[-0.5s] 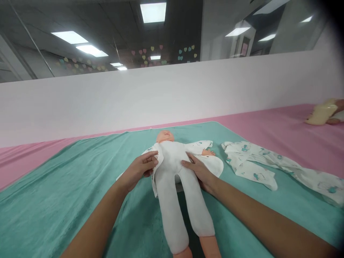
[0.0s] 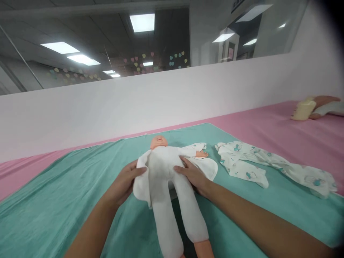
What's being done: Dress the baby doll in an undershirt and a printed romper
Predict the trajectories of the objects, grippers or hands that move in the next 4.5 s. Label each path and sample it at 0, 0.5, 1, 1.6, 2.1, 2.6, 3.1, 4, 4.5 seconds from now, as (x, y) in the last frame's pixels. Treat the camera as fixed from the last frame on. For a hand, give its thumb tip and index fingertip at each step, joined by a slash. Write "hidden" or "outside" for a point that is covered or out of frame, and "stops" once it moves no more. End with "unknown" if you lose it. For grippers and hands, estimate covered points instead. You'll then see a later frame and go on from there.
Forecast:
baby doll with white cloth body: (164, 171) (171, 160) (169, 171) (163, 170) (167, 165) (166, 166) (168, 164) (168, 174) (168, 174)
white printed baby shirt: (161, 166) (171, 160) (183, 163) (185, 165) (188, 164) (187, 165) (191, 161) (175, 164) (171, 162)
left hand: (147, 166)/(153, 163) (187, 157)/(192, 158) (195, 151)/(196, 150) (187, 151)/(187, 150) (189, 156)/(189, 153) (185, 162)/(186, 156) (188, 153)/(185, 149) (180, 153)/(179, 146) (155, 148)/(155, 144)

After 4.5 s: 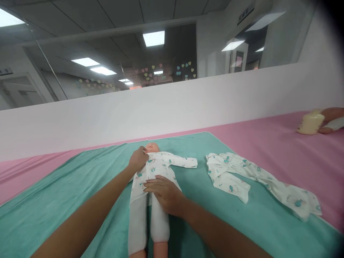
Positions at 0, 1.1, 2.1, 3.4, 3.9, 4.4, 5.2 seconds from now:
white printed baby pants: (252, 174) (252, 174) (223, 175) outside outside outside outside
left hand: (147, 155)/(147, 150) (143, 168)/(142, 163) (140, 177)/(144, 170) unknown
right hand: (157, 191)/(143, 192) (163, 174)/(164, 162) (210, 171)/(206, 168) unknown

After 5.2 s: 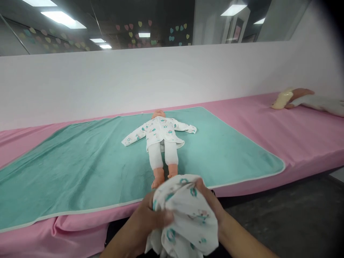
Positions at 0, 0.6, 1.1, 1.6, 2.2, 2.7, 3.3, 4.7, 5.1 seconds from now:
white printed baby pants: (184, 215) (175, 221) (179, 226) (169, 221) (173, 242) (163, 244) (175, 203) (168, 165) (157, 156)
left hand: (180, 220)/(185, 203) (169, 206)/(175, 197) (165, 220)/(171, 213) (172, 241)/(167, 199) (158, 257)/(168, 217) (150, 221)/(160, 210) (156, 180)/(165, 175) (163, 145)/(166, 141) (140, 133)/(137, 132)

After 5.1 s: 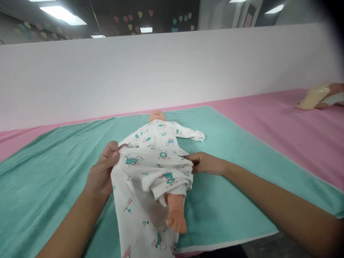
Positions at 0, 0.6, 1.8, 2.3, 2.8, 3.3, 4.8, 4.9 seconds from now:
white printed baby pants: (148, 190) (151, 190) (155, 194) (148, 206) (142, 204) (156, 199) (154, 192) (151, 191)
left hand: (120, 153)/(116, 150) (144, 161)/(141, 152) (151, 180)/(155, 170) (146, 168)/(155, 158) (139, 157)/(150, 158) (146, 174)/(153, 169) (146, 172)/(153, 165) (143, 164)/(153, 158)
right hand: (190, 174)/(184, 172) (160, 166)/(164, 164) (151, 157)/(150, 161) (149, 186)/(146, 179) (142, 200)/(140, 189) (153, 160)/(149, 163) (149, 161)/(144, 166) (148, 166)/(140, 165)

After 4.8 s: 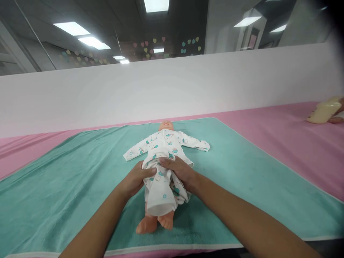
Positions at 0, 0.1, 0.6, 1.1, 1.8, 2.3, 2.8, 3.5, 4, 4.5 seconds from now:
white printed baby pants: (163, 186) (161, 185) (162, 185) (160, 182) (163, 182) (173, 184) (174, 188) (160, 199) (149, 211) (154, 212)
left hand: (158, 170)/(163, 166) (155, 163)/(163, 159) (157, 168)/(160, 171) (151, 156)/(162, 157) (154, 170)/(161, 164) (167, 180)/(161, 146) (151, 179)/(166, 165) (159, 188)/(159, 191) (145, 226)/(140, 214) unknown
right hand: (161, 160)/(156, 164) (160, 163)/(153, 164) (160, 167)/(155, 166) (156, 174)/(150, 170) (159, 175)/(165, 179) (157, 172)/(154, 168) (163, 189)/(159, 178) (161, 181)/(159, 175) (151, 199)/(154, 182) (155, 209)/(154, 188)

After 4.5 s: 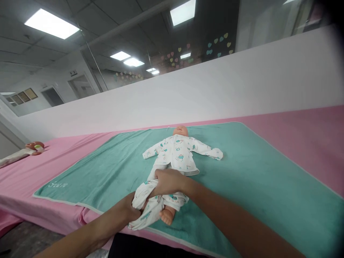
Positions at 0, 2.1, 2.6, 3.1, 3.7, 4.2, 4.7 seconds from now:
white printed baby pants: (152, 201) (144, 196) (147, 194) (152, 189) (153, 190) (152, 191) (156, 188)
right hand: (152, 198)/(157, 183) (148, 193)/(151, 186) (156, 178)/(152, 171) (157, 174)/(158, 174) (145, 197)/(153, 176) (156, 191)/(149, 180) (149, 183)/(153, 177)

